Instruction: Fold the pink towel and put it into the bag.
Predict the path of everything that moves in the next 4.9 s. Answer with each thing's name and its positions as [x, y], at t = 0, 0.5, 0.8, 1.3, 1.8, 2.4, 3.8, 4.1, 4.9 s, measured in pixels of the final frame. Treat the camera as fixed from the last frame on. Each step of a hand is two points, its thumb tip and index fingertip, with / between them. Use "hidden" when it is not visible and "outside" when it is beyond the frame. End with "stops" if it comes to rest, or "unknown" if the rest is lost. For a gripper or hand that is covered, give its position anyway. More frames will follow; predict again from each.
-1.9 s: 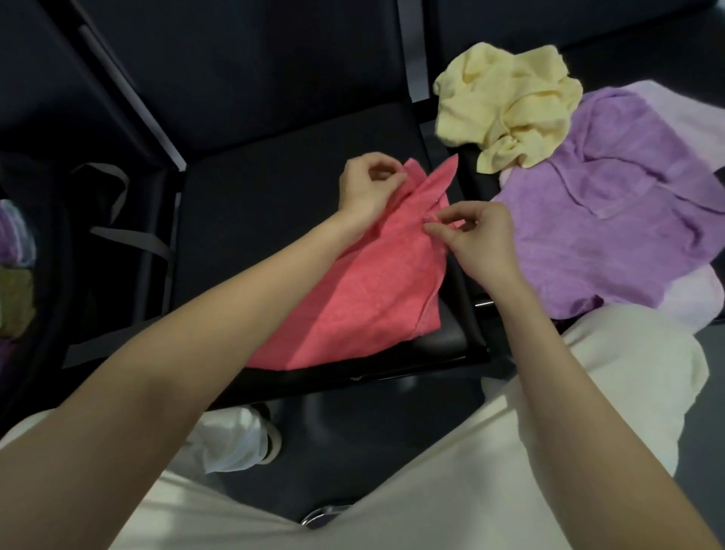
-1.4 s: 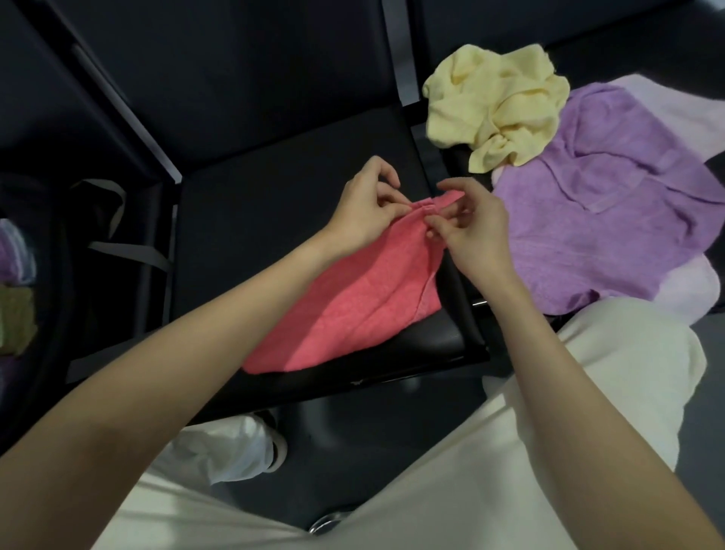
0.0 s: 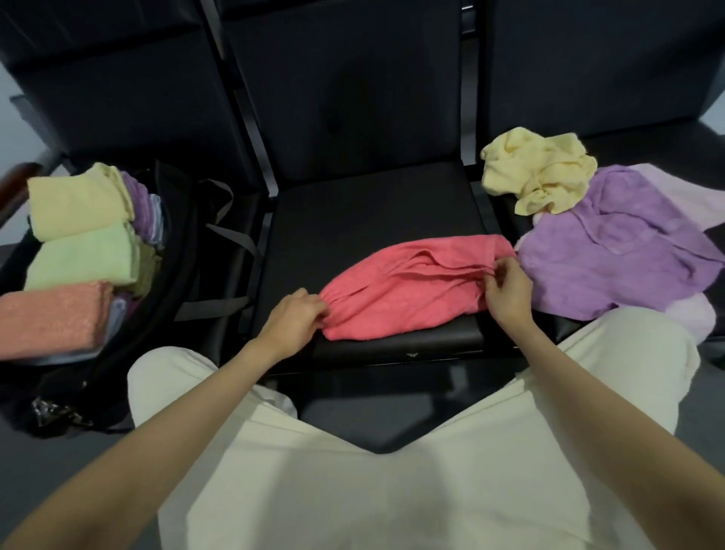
pink towel: [413, 289] [397, 281] [399, 286] [407, 287] [413, 286] [396, 292] [343, 112] [361, 196] [365, 260]
left hand: [320, 325]/[324, 318] [259, 302]/[269, 306] [278, 300]/[277, 305] [300, 314]/[301, 312] [317, 309]/[316, 301] [284, 291]/[280, 293] [150, 36]/[169, 30] [225, 186]/[236, 184] [353, 328]/[351, 313]
right hand: [491, 274]/[491, 272] [499, 209]/[497, 206] [504, 206]/[501, 203] [502, 295]/[498, 290] [501, 300]/[500, 298] [505, 282]/[505, 280] [504, 32]/[507, 29] [473, 165]/[476, 160] [451, 304]/[457, 302]

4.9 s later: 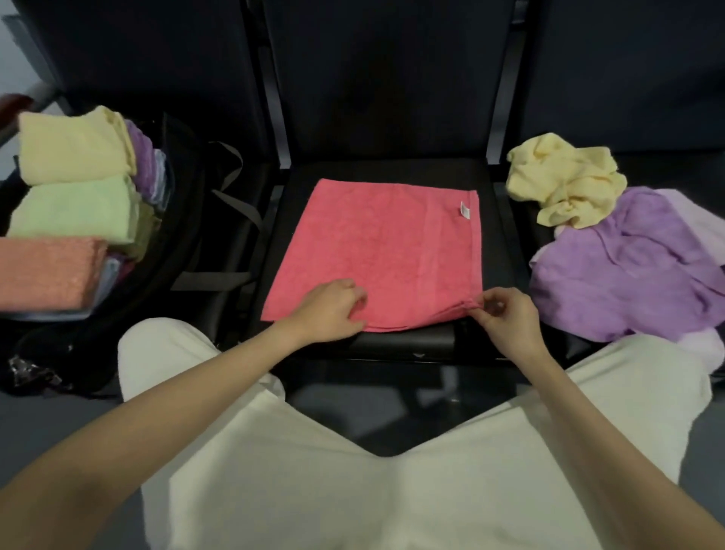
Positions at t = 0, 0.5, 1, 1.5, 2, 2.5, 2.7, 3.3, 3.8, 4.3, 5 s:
pink towel: [383, 252] [382, 247] [381, 253] [378, 262] [351, 271] [344, 274] [351, 268] [356, 291] [351, 269] [351, 268] [359, 305]
left hand: [362, 321]/[361, 304] [450, 296]/[452, 294] [461, 310]/[444, 304] [424, 314]/[422, 321] [314, 317]/[313, 325] [304, 310]/[289, 318] [312, 320]/[292, 324] [311, 349]/[299, 355] [303, 270]/[302, 276] [314, 322]/[319, 297] [311, 312]/[311, 302]
right hand: [467, 309]/[473, 307] [494, 291]/[491, 286] [469, 206]/[486, 209] [447, 172]/[447, 182] [340, 193]/[339, 192] [352, 248]/[349, 243] [390, 294]/[398, 281] [402, 348]/[411, 350] [391, 275]/[399, 273] [393, 308]/[386, 287] [407, 303]/[417, 314]

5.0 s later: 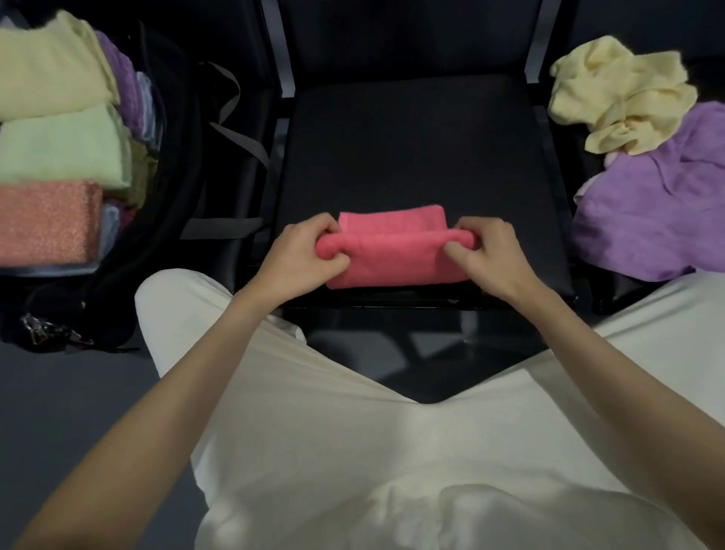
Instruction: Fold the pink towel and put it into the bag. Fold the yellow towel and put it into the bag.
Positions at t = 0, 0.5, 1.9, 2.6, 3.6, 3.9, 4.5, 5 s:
pink towel: [394, 249] [390, 245] [61, 131] [19, 136] hidden hidden hidden [40, 140]
yellow towel: [621, 95] [621, 95] [621, 95] [621, 95] [621, 95] [621, 95] [632, 113] [515, 117]
left hand: [341, 259]/[340, 248] [342, 224]/[315, 211] outside [128, 110]/[94, 70] [598, 129]/[600, 95] [614, 105]/[627, 59] [601, 94]/[617, 93] [493, 25]/[501, 14]
right hand: [448, 246]/[459, 258] [437, 218]/[450, 218] [80, 122]/[76, 97] [227, 114]/[226, 60] [650, 155]/[685, 110] [644, 124]/[676, 73] [681, 121]/[671, 105] [592, 61]/[600, 39]

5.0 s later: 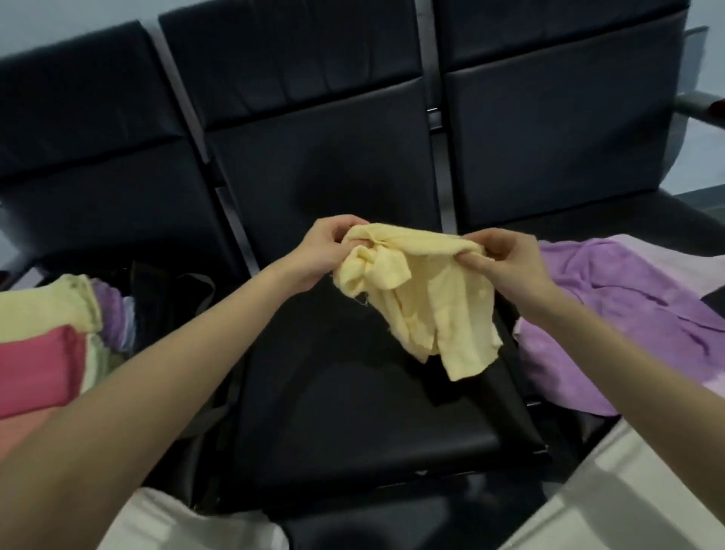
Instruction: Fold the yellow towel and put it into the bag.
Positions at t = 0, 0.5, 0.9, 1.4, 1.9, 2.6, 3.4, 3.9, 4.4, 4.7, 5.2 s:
yellow towel: [421, 293] [352, 366] [337, 378] [340, 376] [331, 363] [327, 353] [324, 353] [294, 364] [319, 357] [304, 305] [297, 317]
left hand: [376, 243]/[381, 234] [281, 326]/[283, 330] [302, 360]/[307, 334] [288, 327]/[294, 328] [264, 290]/[271, 294] [261, 291]/[264, 286] [243, 292]/[248, 287] [182, 319]/[188, 313] [197, 323]/[196, 317] [114, 212]/[118, 201] [65, 204]/[66, 186]
right hand: [456, 254]/[456, 240] [421, 329]/[419, 323] [387, 359]/[387, 356] [409, 375]/[410, 370] [428, 343]/[425, 339] [331, 382]/[325, 387] [299, 402]/[309, 403] [383, 297]/[383, 301] [423, 262]/[426, 272] [431, 205]/[432, 212] [412, 189]/[421, 194]

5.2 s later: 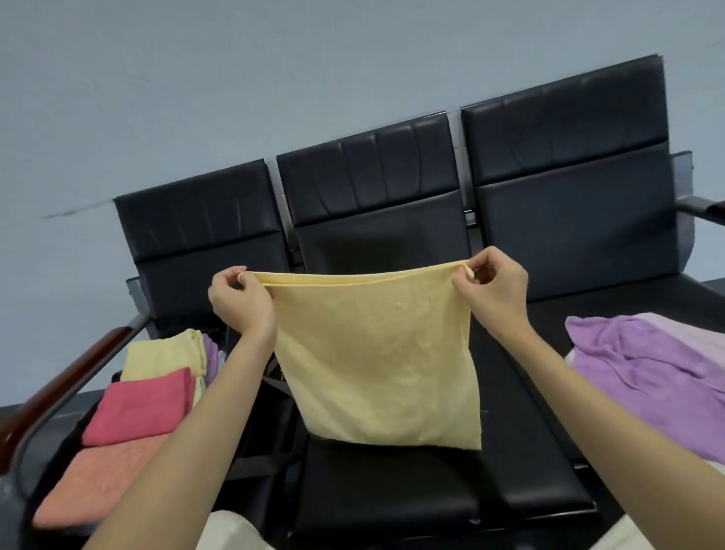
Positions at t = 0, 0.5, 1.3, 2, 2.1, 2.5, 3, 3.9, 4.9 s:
yellow towel: [379, 357] [395, 316] [406, 406] [402, 405] [403, 405] [400, 400] [401, 406] [416, 407] [386, 419]
left hand: [240, 278]/[244, 267] [283, 248]/[297, 247] [309, 460]/[320, 470] [454, 481]/[453, 468] [460, 475]/[464, 463] [473, 454]/[468, 456] [471, 479]/[458, 471] [480, 477]/[467, 466] [337, 479]/[327, 490]
right hand: [461, 272]/[467, 275] [476, 240]/[474, 238] [473, 459]/[480, 455] [482, 464]/[483, 456] [483, 436]/[487, 444] [473, 355]/[470, 352] [473, 349]/[478, 344] [489, 335]/[493, 338] [368, 353]/[371, 355]

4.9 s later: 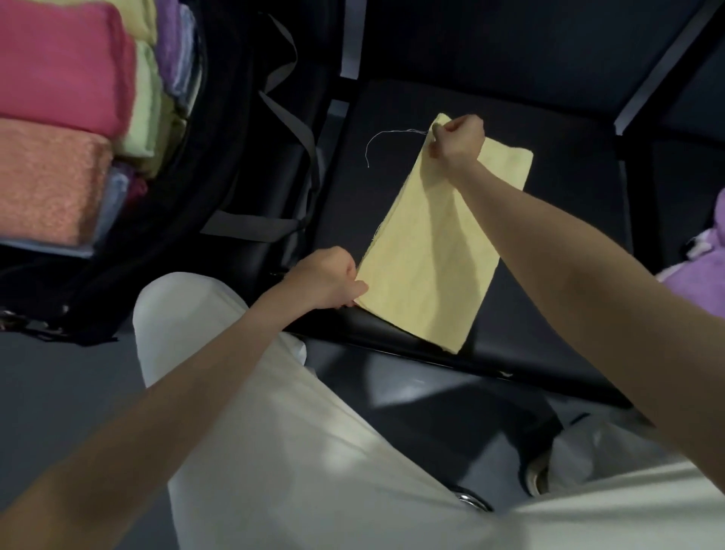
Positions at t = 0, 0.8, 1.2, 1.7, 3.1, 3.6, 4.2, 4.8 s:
yellow towel: [442, 232] [461, 261] [483, 286] [467, 250] [455, 289] [453, 302] [211, 179] outside
left hand: [360, 284]/[345, 292] [396, 331]/[386, 340] [405, 335]/[404, 338] [413, 236]/[415, 241] [422, 255]/[393, 231] [436, 291]/[399, 299] [151, 149]/[124, 151] outside
right hand: [440, 124]/[446, 130] [476, 344]/[495, 348] [535, 351]/[545, 343] [503, 267]/[501, 259] [503, 274]/[518, 264] [495, 294]/[507, 303] [269, 181]/[290, 181] [26, 162]/[68, 154]

